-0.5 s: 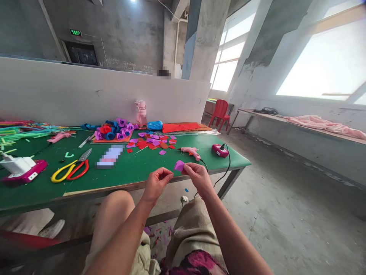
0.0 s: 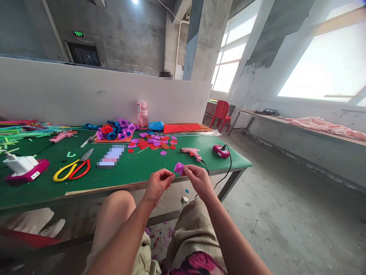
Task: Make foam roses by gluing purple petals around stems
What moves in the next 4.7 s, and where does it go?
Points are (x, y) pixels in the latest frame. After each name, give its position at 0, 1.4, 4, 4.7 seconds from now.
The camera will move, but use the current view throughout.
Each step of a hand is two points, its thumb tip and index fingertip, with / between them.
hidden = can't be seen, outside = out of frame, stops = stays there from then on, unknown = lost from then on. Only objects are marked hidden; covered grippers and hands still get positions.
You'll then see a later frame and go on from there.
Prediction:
purple foam petal on a thin stem: (179, 168) (177, 168) (170, 184) (177, 165)
right hand: (184, 167)/(180, 174) (177, 174)/(173, 169) (172, 191)/(172, 186) (179, 171)/(180, 168)

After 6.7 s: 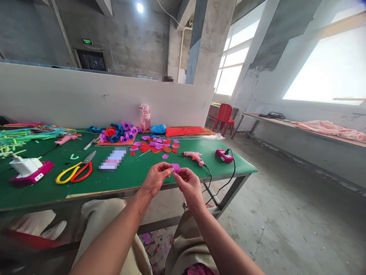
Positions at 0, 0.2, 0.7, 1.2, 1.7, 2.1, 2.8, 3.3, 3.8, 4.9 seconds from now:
right hand: (174, 173)/(175, 172) (174, 174)/(175, 172) (177, 172)/(176, 173) (174, 174)/(174, 174) (178, 171)/(177, 175) (176, 175)/(176, 176) (176, 177)/(175, 179) stops

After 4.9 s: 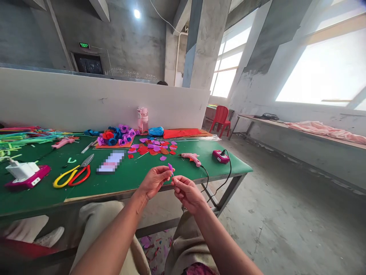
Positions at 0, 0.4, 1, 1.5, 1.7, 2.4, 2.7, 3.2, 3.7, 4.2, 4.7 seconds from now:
purple foam petal on a thin stem: (171, 168) (172, 168) (173, 170) (172, 169) (171, 169) (173, 169) (171, 169) (172, 171) (173, 170) (165, 162) (168, 164)
left hand: (172, 172)/(172, 172) (173, 172)/(174, 174) (174, 174)/(174, 175) (175, 174)/(173, 175) (174, 173)/(173, 175) (169, 170)/(172, 169) (175, 176)/(175, 178) (176, 177)/(174, 179) (175, 177)/(175, 178) (167, 168)/(164, 169) (168, 171)/(166, 172)
right hand: (175, 180)/(174, 181) (175, 181)/(175, 181) (174, 182)/(174, 183) (174, 182)/(174, 183) (174, 182)/(174, 183) (175, 179)/(174, 181) (174, 181)/(173, 183) (175, 184)/(175, 184) (175, 184)/(173, 185) (176, 165)/(174, 167) (169, 163)/(169, 168)

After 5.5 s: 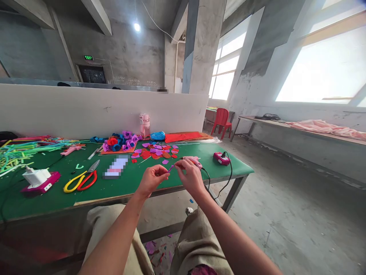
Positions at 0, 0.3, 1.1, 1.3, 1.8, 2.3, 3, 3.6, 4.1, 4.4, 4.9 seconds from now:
right hand: (177, 166)/(174, 168) (176, 167)/(173, 168) (178, 168)/(176, 170) (178, 166)/(173, 165) (173, 173)/(169, 174) (176, 174)/(172, 175) (176, 171)/(172, 171) (173, 172)/(173, 174) (172, 172)/(172, 172) (173, 170)/(173, 172) (172, 171)/(169, 170)

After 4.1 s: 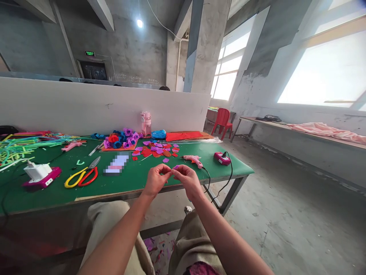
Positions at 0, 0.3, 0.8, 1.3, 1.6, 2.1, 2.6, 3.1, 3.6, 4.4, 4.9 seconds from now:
right hand: (173, 170)/(174, 170) (174, 168)/(174, 170) (174, 169)/(170, 168) (177, 164)/(177, 165) (182, 160)/(177, 163) (181, 158)/(179, 160) (174, 166)/(172, 167) (177, 162)/(176, 165) (177, 164)/(175, 164) (176, 166)/(172, 168) (174, 166)/(172, 166)

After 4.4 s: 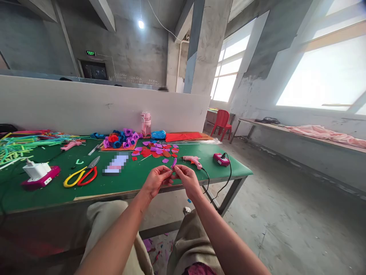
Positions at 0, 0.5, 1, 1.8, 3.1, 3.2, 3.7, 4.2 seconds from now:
purple foam petal on a thin stem: (174, 163) (176, 164) (177, 164) (177, 166) (171, 164) (170, 165) (166, 164) (163, 166)
right hand: (175, 167)/(172, 168) (174, 167)/(172, 166) (175, 165)/(175, 168) (177, 167)/(176, 170) (174, 182)/(173, 186) (173, 183)/(172, 186) (184, 166)/(177, 173) (175, 169)/(178, 171)

